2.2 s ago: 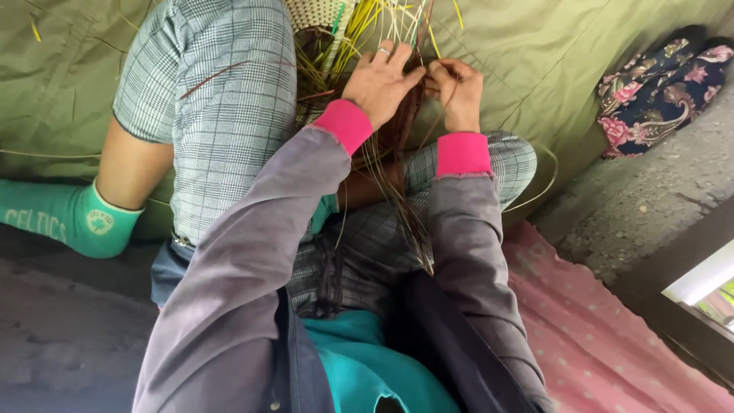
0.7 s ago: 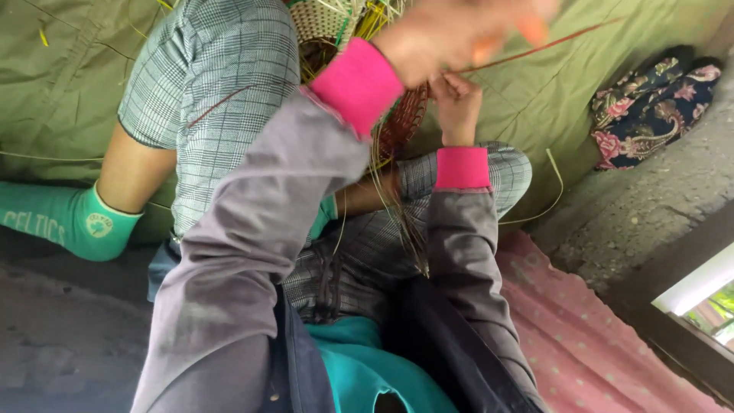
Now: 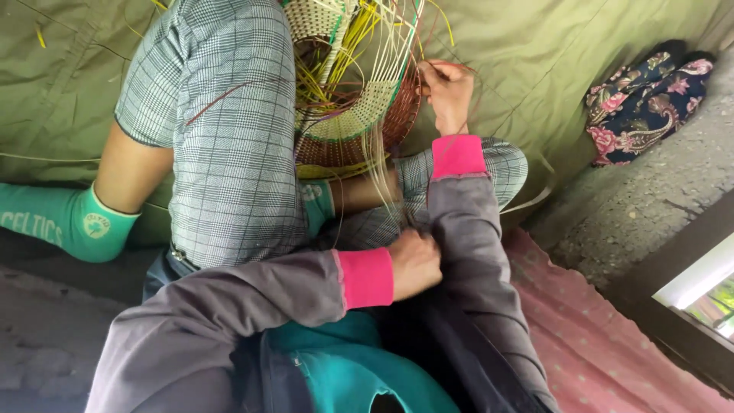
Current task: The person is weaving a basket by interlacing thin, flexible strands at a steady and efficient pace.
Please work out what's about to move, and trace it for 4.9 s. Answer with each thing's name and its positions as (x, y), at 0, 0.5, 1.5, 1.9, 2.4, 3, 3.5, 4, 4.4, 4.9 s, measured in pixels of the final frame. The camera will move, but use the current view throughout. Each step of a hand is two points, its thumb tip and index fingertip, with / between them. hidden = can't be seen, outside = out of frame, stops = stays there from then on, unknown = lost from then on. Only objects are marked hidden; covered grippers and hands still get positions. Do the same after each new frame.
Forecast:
partly woven basket: (350, 89) (351, 79) (358, 82) (342, 80) (344, 78) (340, 75) (335, 70) (347, 53) (340, 57) (339, 42)
thin reddish-brown weaving strand: (422, 75) (473, 49) (440, 56) (444, 51) (481, 72) (484, 71) (473, 66) (479, 54) (471, 48) (473, 47)
left hand: (426, 266)/(416, 265) (413, 55)/(426, 60) (466, 26)/(435, 42) (403, 56)/(409, 65) (399, 67)/(400, 76) outside outside (356, 20)/outside (422, 36)/(423, 43) (412, 50)/(416, 58)
right hand: (424, 67)/(422, 65) (439, 57)/(437, 53) (409, 75)/(411, 63) (419, 66)/(414, 65) (419, 61)/(415, 58) (418, 63)/(415, 56) (413, 63)/(412, 52) (417, 39)/(416, 41) (423, 45)/(429, 37) (428, 42)/(422, 41)

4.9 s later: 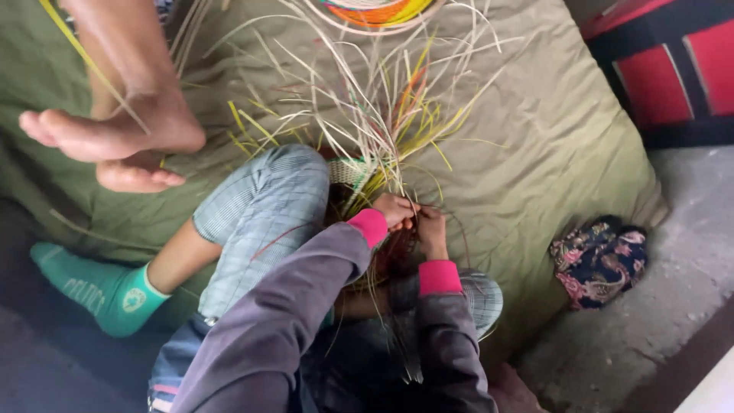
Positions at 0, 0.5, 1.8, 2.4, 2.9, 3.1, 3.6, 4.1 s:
partly woven basket: (358, 206) (372, 222) (362, 232) (362, 241) (369, 245) (368, 245) (364, 294) (363, 245)
thin reddish-brown weaving strand: (453, 220) (443, 227) (455, 234) (426, 234) (401, 234) (392, 234) hidden hidden
left hand: (411, 217)/(413, 222) (439, 222)/(426, 225) (406, 223)/(412, 219) (354, 237)/(337, 229) unknown
right hand: (421, 213)/(417, 213) (416, 229)/(418, 226) (414, 221)/(414, 219) (423, 231)/(420, 232) (427, 234)/(421, 231) (417, 247)/(420, 233) (406, 314)/(407, 313) (395, 248)/(398, 242)

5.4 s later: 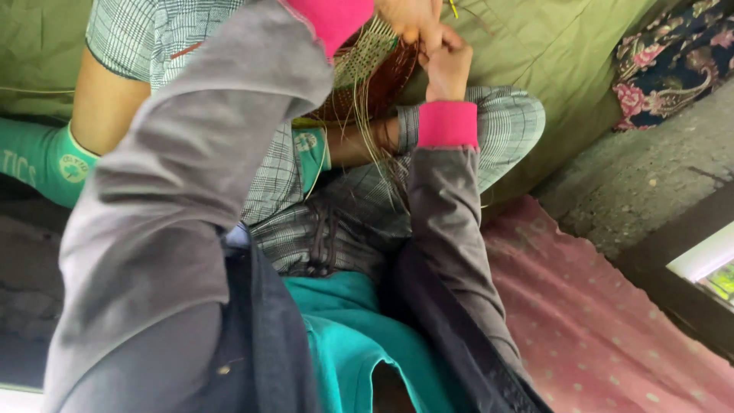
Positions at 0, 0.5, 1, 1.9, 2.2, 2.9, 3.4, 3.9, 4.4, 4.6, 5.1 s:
partly woven basket: (356, 40) (355, 48) (358, 48) (344, 43) stops
thin reddish-brown weaving strand: hidden hidden hidden (398, 36) (379, 32) (386, 34) (385, 31) (384, 32) (390, 31) (384, 30) (390, 31)
right hand: (428, 37)/(426, 25) (428, 49)/(422, 25) (410, 63)/(418, 26) (408, 56)/(416, 23) (408, 46)/(416, 24) (406, 54)/(414, 25) (413, 48)/(418, 22) (417, 47)/(421, 21) stops

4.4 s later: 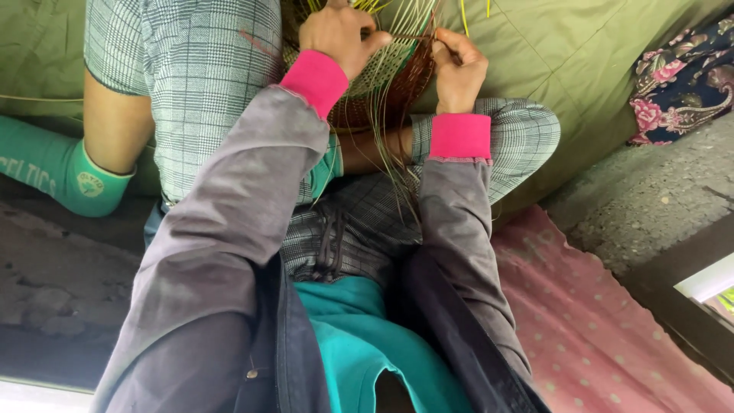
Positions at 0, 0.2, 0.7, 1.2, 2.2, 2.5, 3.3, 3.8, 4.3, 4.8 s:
partly woven basket: (358, 52) (357, 51) (357, 50) (357, 52) (355, 44) (352, 18) (353, 13) (352, 19) (349, 10) (351, 16)
thin reddish-brown weaving strand: (407, 37) (400, 35) (407, 36) (412, 41) (438, 38) hidden hidden hidden hidden hidden
left hand: (382, 37)/(362, 32) (362, 28)/(352, 36) (375, 34)/(367, 36) (377, 41)/(375, 35) (373, 39)/(357, 31) (370, 33)/(357, 34) (382, 42)/(382, 36) (382, 38)/(379, 36) (379, 39)/(381, 40) (382, 45)/(377, 44)
right hand: (436, 48)/(439, 31) (437, 47)/(439, 28) (435, 51)/(438, 28) (437, 59)/(429, 46) (369, 68)/(376, 66) (380, 59)/(377, 59) outside (399, 27)/(402, 20) (401, 13)/(400, 8) (372, 80)/(374, 67)

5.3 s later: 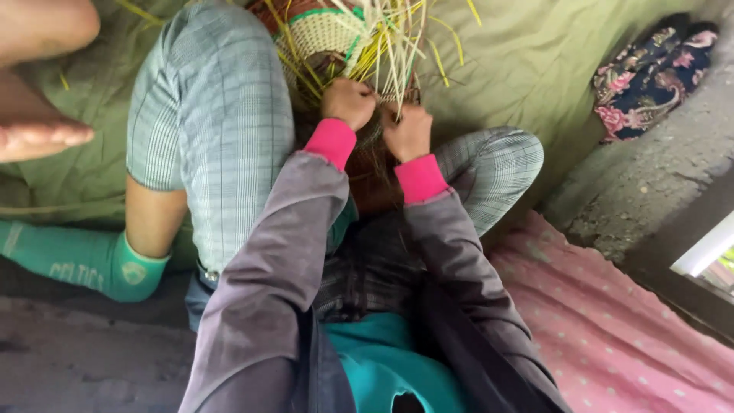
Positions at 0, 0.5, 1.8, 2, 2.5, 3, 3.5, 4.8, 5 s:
partly woven basket: (342, 83) (348, 86) (343, 81) (338, 80) (325, 74) (324, 69) (336, 72) stops
left hand: (370, 99)/(370, 99) (374, 102)/(374, 107) (379, 93)/(380, 102) (372, 95)/(372, 97) (365, 96)/(365, 99) (366, 89)/(364, 91) (368, 90)/(359, 89) (369, 95)/(358, 94) (375, 98)/(362, 94)
right hand: (387, 114)/(382, 109) (388, 120)/(385, 115) (407, 23)/outside (393, 86)/(391, 82) (381, 84)/(385, 84) (391, 69)/(387, 60) (384, 137)/(385, 127) (386, 112)/(384, 112) (389, 74)/(401, 59)

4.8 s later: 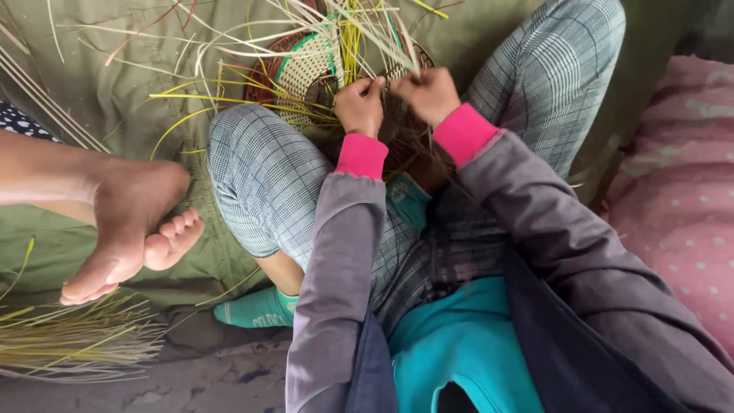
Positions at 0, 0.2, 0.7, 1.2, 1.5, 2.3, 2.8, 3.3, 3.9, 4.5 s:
partly woven basket: (338, 92) (338, 91) (333, 91) (335, 96) (339, 96) (334, 96) (331, 100) (325, 98) stops
left hand: (380, 80)/(374, 85) (385, 80)/(376, 83) (376, 79)/(377, 79) (375, 81)/(374, 81) (375, 83)/(372, 83) (373, 80)/(362, 91) (307, 111)/(295, 99) (362, 89)/(355, 86) (360, 100)/(365, 91) (369, 87)/(356, 92)
right hand: (397, 86)/(399, 86) (375, 54)/(379, 28) (386, 60)/(398, 55) (387, 92)/(389, 90) (400, 124)/(400, 114) (396, 95)/(400, 88) (389, 87)/(388, 80) (393, 81)/(390, 75) (398, 85)/(383, 75) (392, 82)/(383, 70)

